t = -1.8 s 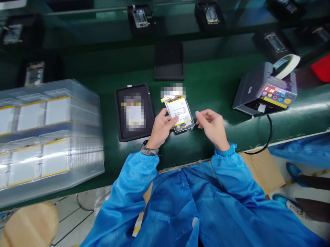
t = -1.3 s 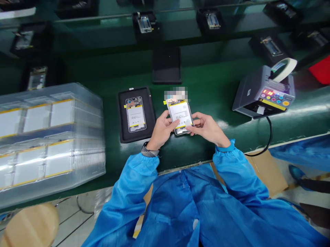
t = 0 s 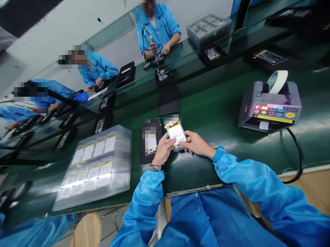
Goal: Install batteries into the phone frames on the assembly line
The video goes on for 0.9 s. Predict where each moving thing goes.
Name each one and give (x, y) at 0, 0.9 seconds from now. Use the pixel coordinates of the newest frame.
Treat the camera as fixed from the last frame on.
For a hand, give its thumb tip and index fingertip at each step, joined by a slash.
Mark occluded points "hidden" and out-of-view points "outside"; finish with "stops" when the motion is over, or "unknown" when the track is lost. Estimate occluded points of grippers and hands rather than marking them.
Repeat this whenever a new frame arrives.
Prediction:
phone frame with battery: (176, 134) (163, 101)
left hand: (178, 139)/(176, 132) (165, 102)/(162, 100)
right hand: (179, 143)/(181, 139) (188, 133)/(187, 137)

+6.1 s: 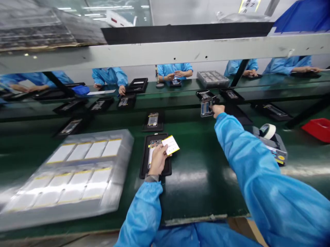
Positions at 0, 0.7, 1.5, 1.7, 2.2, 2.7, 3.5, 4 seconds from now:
open phone frame: (207, 108) (179, 152) (181, 151) (181, 151) (182, 151) (182, 153) (184, 158) (185, 159)
white battery with yellow edges: (171, 145) (178, 153) (181, 153) (181, 153) (182, 152) (183, 154) (184, 162) (185, 163)
left hand: (169, 145)/(167, 144) (179, 151)/(175, 150) (180, 151)/(175, 151) (181, 151)/(176, 152) (183, 154)/(177, 150) (186, 154)/(178, 152) (186, 150)/(182, 155) (187, 151)/(184, 157)
right hand: (204, 107)/(204, 109) (184, 152)/(185, 152) (185, 153)/(185, 152) (184, 155)/(186, 152) (185, 154)/(186, 151) (186, 152)/(187, 150) (185, 153)/(188, 156) (187, 152)/(188, 152)

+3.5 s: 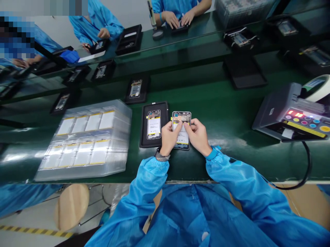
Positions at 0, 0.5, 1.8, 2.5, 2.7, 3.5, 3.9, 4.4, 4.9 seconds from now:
open phone frame: (181, 130) (182, 130) (189, 130) (187, 126) stops
white battery with yellow edges: (181, 134) (182, 135) (189, 133) (188, 127) stops
small piece of white tape: (288, 134) (288, 134) (288, 134) (288, 134) (288, 134) (292, 138) (199, 139) (194, 137) (193, 137)
left hand: (183, 121)/(180, 126) (185, 123)/(182, 128) (189, 126)/(189, 126) (191, 129)/(186, 122) stops
right hand: (182, 124)/(187, 127) (184, 124)/(187, 124) (190, 120)/(193, 122) (293, 136)/(291, 142) (295, 134)/(293, 141) (287, 137)/(292, 142) (199, 140)/(202, 143) (194, 138)/(197, 141) (193, 139)/(197, 141)

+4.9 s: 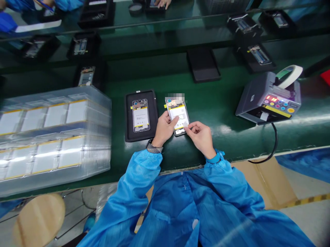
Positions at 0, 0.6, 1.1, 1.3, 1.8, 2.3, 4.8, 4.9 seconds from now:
open phone frame: (178, 116) (180, 118) (178, 114) (184, 112) (212, 96) (201, 60) (163, 63) (163, 63)
white battery with yellow edges: (178, 117) (180, 119) (179, 115) (185, 113) (213, 97) (202, 61) (163, 64) (163, 64)
left hand: (182, 117)/(177, 112) (182, 119)/(179, 112) (178, 116)/(175, 109) (179, 114)/(173, 108) (193, 103)/(187, 97) (194, 60)/(191, 63) outside outside
right hand: (185, 128)/(188, 130) (183, 122)/(189, 126) (177, 126)/(181, 121) (176, 122)/(182, 120) (186, 108)/(190, 110) (196, 99)/(196, 104) unknown

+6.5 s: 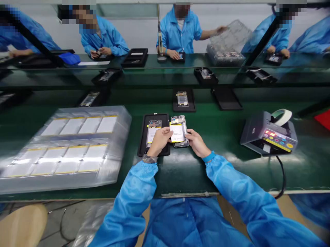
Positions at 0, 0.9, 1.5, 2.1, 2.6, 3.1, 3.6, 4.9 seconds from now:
open phone frame: (179, 131) (181, 131) (180, 138) (182, 140) (183, 141) (184, 142) (190, 141) (186, 137)
white battery with yellow edges: (177, 132) (181, 133) (180, 140) (182, 143) (183, 145) (184, 146) (190, 144) (187, 138)
left hand: (177, 132)/(176, 130) (179, 132)/(174, 128) (182, 130)/(180, 132) (184, 133)/(182, 137) (185, 134)/(183, 136) (186, 135)/(183, 138) (191, 139)/(189, 135) (189, 138)/(185, 136)
right hand: (183, 135)/(185, 132) (185, 136)/(186, 133) (184, 136)/(185, 138) (184, 135)/(185, 137) (185, 135)/(186, 135) (185, 136)/(188, 137) (191, 130)/(192, 133) (268, 147)/(268, 153)

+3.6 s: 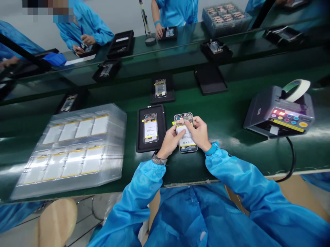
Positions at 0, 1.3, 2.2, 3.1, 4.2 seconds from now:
open phone frame: (186, 132) (182, 127) (183, 127) (182, 127) (181, 126)
white battery with yellow edges: (186, 135) (183, 128) (184, 128) (182, 128) (181, 126)
small piece of white tape: (274, 130) (275, 130) (196, 137) (190, 137) hidden
right hand: (185, 121)/(188, 123) (275, 129)/(275, 135) (196, 138)/(199, 140) (189, 137)/(192, 139) (181, 134)/(185, 130)

